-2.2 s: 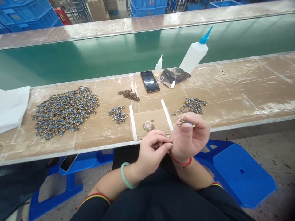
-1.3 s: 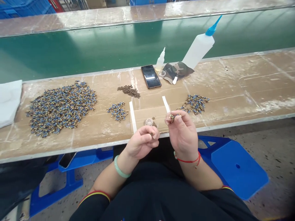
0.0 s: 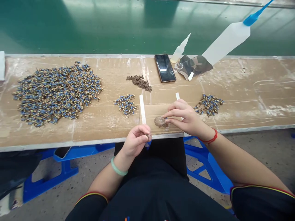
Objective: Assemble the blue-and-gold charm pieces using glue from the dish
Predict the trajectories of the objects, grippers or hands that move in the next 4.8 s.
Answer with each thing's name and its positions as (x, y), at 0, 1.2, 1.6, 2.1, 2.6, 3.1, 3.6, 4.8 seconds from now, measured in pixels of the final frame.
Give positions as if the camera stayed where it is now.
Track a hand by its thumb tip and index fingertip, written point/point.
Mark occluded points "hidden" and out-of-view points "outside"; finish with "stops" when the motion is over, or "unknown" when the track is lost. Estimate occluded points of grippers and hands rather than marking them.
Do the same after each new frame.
blue-and-gold charm: (165, 119) (173, 127) (172, 130) (172, 134) (169, 134) (166, 132) (176, 133) (177, 129)
small brown bead piece: (148, 136) (166, 130) (168, 133) (167, 136) (163, 134) hidden hidden hidden
left hand: (149, 138)/(146, 136) (167, 132)/(165, 131) (171, 135)/(168, 134) (171, 137)/(169, 137) (163, 135)/(164, 135) (159, 137)/(163, 133) (163, 145)/(170, 130) (163, 147)/(166, 122)
right hand: (164, 119)/(162, 120) (175, 126)/(168, 127) (177, 130)/(169, 128) (177, 134)/(172, 133) (172, 137)/(170, 133) (168, 135)/(167, 132) (174, 138)/(174, 134) (176, 128)/(175, 125)

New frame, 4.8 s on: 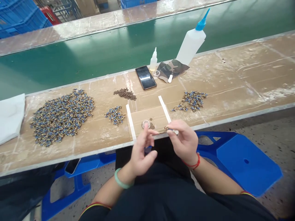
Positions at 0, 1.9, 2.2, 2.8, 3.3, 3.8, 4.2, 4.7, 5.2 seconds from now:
large white glue bottle with blue nozzle: (191, 46) (240, 6) (192, 108) (176, 126) stops
left hand: (154, 149)/(150, 125) (122, 122)/(125, 124) (124, 123)/(125, 122) (128, 123)/(128, 121) stops
right hand: (169, 129)/(167, 126) (202, 48)/outside (184, 114)/(187, 94) (182, 132)/(172, 118) (184, 131)/(174, 119) (185, 130)/(174, 117) stops

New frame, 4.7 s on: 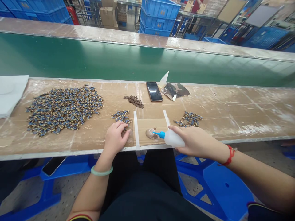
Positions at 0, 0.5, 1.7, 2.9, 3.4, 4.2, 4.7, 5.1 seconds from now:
large white glue bottle with blue nozzle: (174, 139) (174, 139) (173, 133) (209, 77) (192, 78) (196, 77) stops
left hand: (128, 129)/(128, 127) (128, 129)/(128, 127) (128, 129)/(128, 127) (125, 130)/(126, 128) (123, 131)/(126, 130) (118, 133)/(117, 134) (114, 133)/(115, 133) (112, 133)/(115, 134)
right hand: (181, 144)/(170, 132) (180, 145)/(169, 131) (180, 139)/(168, 126) (202, 75)/(213, 68) (182, 82)/(191, 75) (186, 130)/(188, 125) (172, 138)/(171, 135) (171, 141)/(169, 140)

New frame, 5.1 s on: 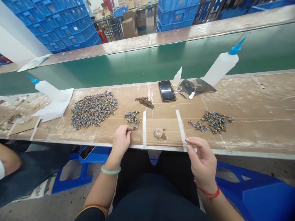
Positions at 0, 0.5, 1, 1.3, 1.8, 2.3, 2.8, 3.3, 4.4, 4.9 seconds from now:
blue-and-gold charm: hidden (159, 151) (165, 148) (168, 151) (182, 137) (180, 133) (180, 134) (179, 133) (176, 116) (192, 118)
small brown bead piece: hidden hidden hidden hidden hidden hidden hidden hidden (164, 130) (179, 148)
left hand: (128, 132)/(130, 132) (157, 149)/(160, 151) (167, 149)/(159, 156) (167, 148)/(161, 155) (143, 113)/(143, 114) (144, 113)/(146, 111) (142, 113)/(145, 112) (142, 111)/(143, 114) (164, 131)/(161, 135) (183, 150)/(179, 151)
right hand: (188, 145)/(184, 144) (160, 149)/(158, 152) (165, 153)/(163, 153) (167, 152)/(164, 150) (185, 135)/(178, 136) (179, 134)/(177, 132) (178, 134)/(176, 132) (178, 134)/(176, 132) (174, 115)/(173, 113) (194, 119)/(190, 112)

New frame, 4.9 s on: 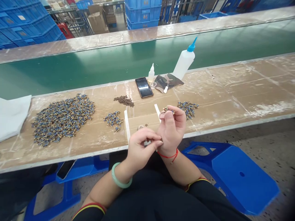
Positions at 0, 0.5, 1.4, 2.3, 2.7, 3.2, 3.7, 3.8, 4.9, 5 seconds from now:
blue-and-gold charm: (168, 110) (166, 127) (155, 131) (156, 131) (156, 132) (156, 132) (156, 133) (159, 133) (147, 148) (147, 148)
small brown bead piece: (161, 140) (166, 155) (133, 148) (136, 148) (137, 147) (137, 147) (138, 144) (138, 143) (142, 147) (142, 147)
left hand: (165, 141)/(162, 143) (172, 160)/(166, 159) (131, 149)/(132, 148) (135, 150)/(136, 149) (136, 150)/(136, 150) (136, 149)/(137, 148) (138, 146)/(138, 146) (139, 146)/(138, 146) (148, 153)/(143, 151) (147, 154)/(143, 151)
right hand: (169, 112)/(166, 105) (166, 126)/(164, 126) (154, 132)/(153, 133) (155, 133)/(154, 134) (155, 133)/(155, 135) (156, 133)/(154, 134) (156, 133)/(156, 134) (156, 133)/(156, 134) (147, 149)/(145, 147) (147, 149)/(145, 147)

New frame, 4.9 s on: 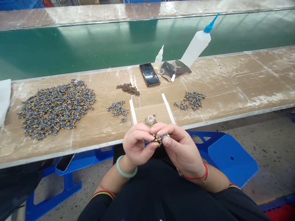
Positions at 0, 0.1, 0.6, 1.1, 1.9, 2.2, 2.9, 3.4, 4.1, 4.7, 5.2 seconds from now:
blue-and-gold charm: (160, 138) (160, 138) (158, 139) (156, 134) (164, 133) (169, 134) hidden hidden hidden hidden hidden
blue-and-gold charm: hidden hidden hidden hidden hidden hidden hidden hidden (148, 135) (151, 136) (166, 124)
left hand: (161, 144)/(155, 141) (160, 144)/(155, 142) (154, 143)/(151, 142) (151, 138)/(153, 138) (160, 154)/(151, 129) (165, 156)/(160, 128) (114, 121)/(118, 119) (116, 119)/(117, 121) (149, 133)/(147, 136) (152, 132)/(145, 143) (128, 100)/(130, 101)
right hand: (163, 139)/(158, 137) (162, 140)/(158, 138) (159, 140)/(155, 137) (156, 136)/(151, 134) (164, 136)/(166, 132) (168, 135)/(169, 131) (182, 108)/(186, 103) (172, 124)/(169, 123) (150, 134)/(144, 133) (151, 136)/(147, 134) (169, 122)/(164, 123)

